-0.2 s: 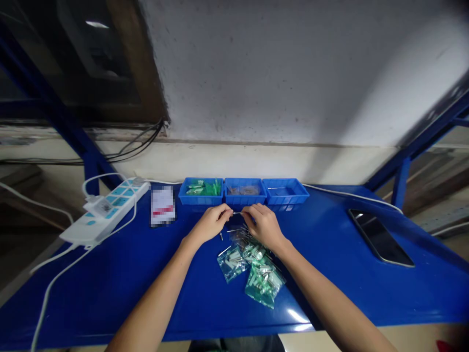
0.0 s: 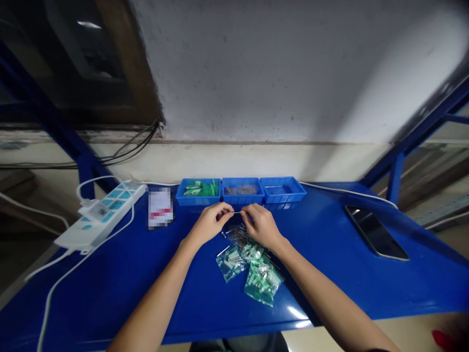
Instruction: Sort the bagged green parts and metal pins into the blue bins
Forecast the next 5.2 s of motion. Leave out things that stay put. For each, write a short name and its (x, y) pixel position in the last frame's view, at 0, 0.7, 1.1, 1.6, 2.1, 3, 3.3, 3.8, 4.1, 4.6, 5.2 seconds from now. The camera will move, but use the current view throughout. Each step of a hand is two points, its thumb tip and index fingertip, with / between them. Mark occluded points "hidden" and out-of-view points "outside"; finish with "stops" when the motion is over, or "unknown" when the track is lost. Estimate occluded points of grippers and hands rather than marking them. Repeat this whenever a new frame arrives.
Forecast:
thin metal pin: (237, 212) (280, 187) hidden hidden hidden hidden hidden hidden hidden hidden hidden
thin metal pin: hidden (221, 235) (225, 224) (229, 219) (276, 188) hidden hidden hidden hidden hidden hidden
thin metal pin: hidden hidden hidden hidden hidden (235, 216) (232, 219) (235, 214) (276, 187) hidden hidden
left hand: (231, 213)/(233, 212) (220, 234)/(222, 232) (223, 225)/(224, 228) (227, 218)/(226, 225) (229, 228)/(231, 228) (232, 220)/(234, 216) (227, 217)/(228, 220) (231, 218)/(233, 224) (234, 233)/(238, 229) (236, 223)/(243, 215) (231, 219)/(232, 220)
right hand: (242, 213)/(240, 216) (283, 189)/(287, 185) (228, 229)/(226, 225) (235, 217)/(235, 222) (280, 190)/(287, 184) (242, 215)/(240, 219) (236, 222)/(234, 217) (243, 216)/(241, 216) (280, 190)/(288, 189) (244, 208)/(245, 214) (241, 213)/(238, 220)

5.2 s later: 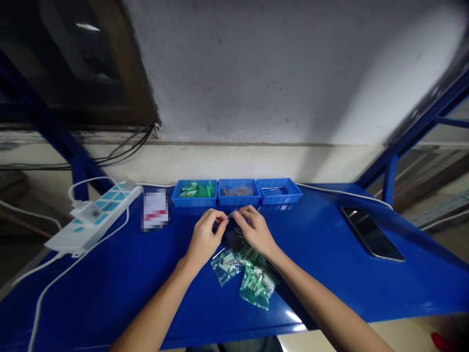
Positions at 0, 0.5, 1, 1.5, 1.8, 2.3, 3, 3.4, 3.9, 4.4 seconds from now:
small clear plastic bag: (232, 215) (286, 174) (254, 202) (228, 224) (234, 210) (230, 212) hidden hidden hidden hidden
left hand: (227, 221)/(227, 222) (234, 239)/(228, 225) (230, 238)/(226, 225) (220, 223)/(222, 226) (229, 221)/(229, 219) (221, 220)/(225, 219) (228, 228)/(230, 231) (225, 219)/(229, 223) stops
right hand: (237, 214)/(234, 221) (282, 185)/(280, 183) (251, 201)/(249, 203) (230, 214)/(233, 229) (239, 207)/(239, 211) (230, 215)/(224, 217) (282, 184)/(277, 169) (236, 222)/(233, 220) stops

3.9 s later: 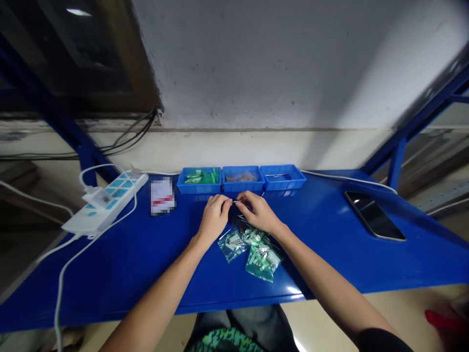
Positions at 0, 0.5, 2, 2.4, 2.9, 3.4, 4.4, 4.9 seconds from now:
thin metal pin: hidden hidden (232, 204) (235, 205) (234, 206) (238, 196) hidden hidden
left hand: (229, 200)/(231, 207) (231, 201)/(231, 207) (224, 202)/(229, 203) (230, 205)/(237, 202) (230, 204)/(234, 207) (221, 203)/(228, 207) (219, 206)/(227, 209) (232, 205)/(232, 205)
right hand: (238, 204)/(235, 203) (239, 203)/(238, 204) (236, 207)/(236, 207) (238, 205)/(237, 208) (238, 207)/(237, 209) (245, 197)/(249, 206) (240, 202)/(243, 211) (240, 203)/(239, 203)

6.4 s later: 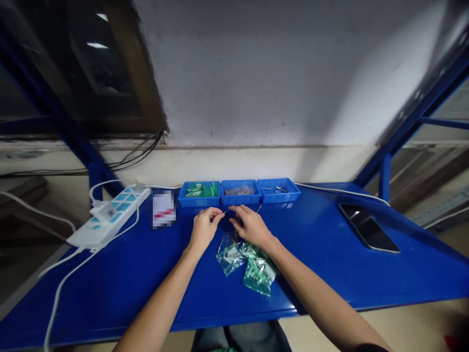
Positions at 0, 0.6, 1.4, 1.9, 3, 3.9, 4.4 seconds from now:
thin metal pin: hidden (231, 216) (233, 213) (271, 188) hidden hidden hidden
thin metal pin: hidden hidden hidden hidden hidden (227, 223) (233, 215)
left hand: (222, 213)/(222, 213) (227, 214)/(226, 220) (227, 215)/(228, 214) (232, 224)/(239, 224) (224, 213)/(226, 220) (223, 211)/(221, 223) (229, 216)/(231, 215)
right hand: (232, 219)/(228, 209) (235, 217)/(232, 217) (237, 214)/(236, 216) (275, 189)/(280, 182) (234, 220)/(234, 222) (234, 226)/(231, 222) (239, 216)/(237, 221)

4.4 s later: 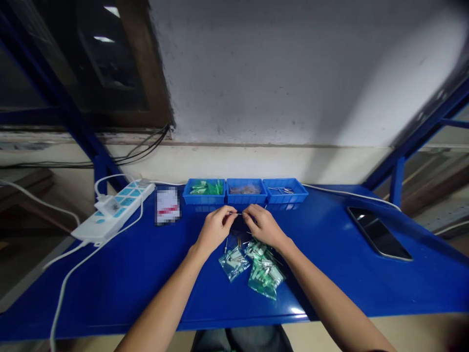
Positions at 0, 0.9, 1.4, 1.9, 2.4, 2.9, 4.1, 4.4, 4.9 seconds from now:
thin metal pin: hidden (240, 217) (240, 218) (240, 214) (282, 189) hidden hidden hidden hidden
thin metal pin: hidden hidden hidden hidden hidden (234, 218) (234, 216) (277, 191) hidden
left hand: (235, 215)/(236, 214) (237, 217)/(239, 218) (236, 215)/(238, 213) (237, 211)/(237, 218) (225, 247)/(229, 245) (230, 216)/(234, 218) (231, 209)/(230, 223) (244, 218)/(248, 219) (239, 218)/(241, 221)
right hand: (245, 215)/(242, 220) (269, 197)/(269, 193) (243, 219)/(241, 217) (242, 217)/(240, 214) (286, 189)/(290, 186) (238, 222)/(235, 220) (242, 219)/(239, 220) (281, 194)/(277, 196) (245, 217)/(244, 215)

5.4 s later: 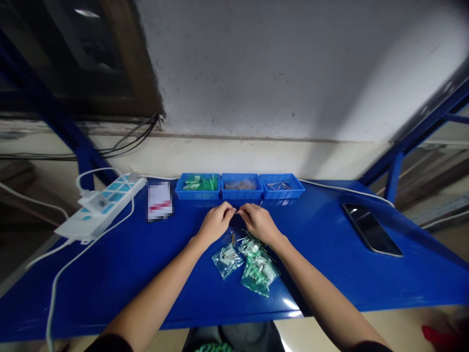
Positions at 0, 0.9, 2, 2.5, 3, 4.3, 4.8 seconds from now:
thin metal pin: (237, 212) (273, 187) hidden hidden hidden hidden hidden
left hand: (234, 210)/(233, 216) (238, 213)/(244, 206) (232, 207)/(232, 215) (232, 207)/(234, 215) (239, 217)/(240, 219) (233, 209)/(236, 216) (230, 208)/(231, 215)
right hand: (240, 212)/(239, 214) (278, 187)/(276, 191) (238, 214)/(238, 212) (241, 212)/(241, 215) (258, 198)/(259, 201) (244, 212)/(242, 213) (239, 216)/(239, 209)

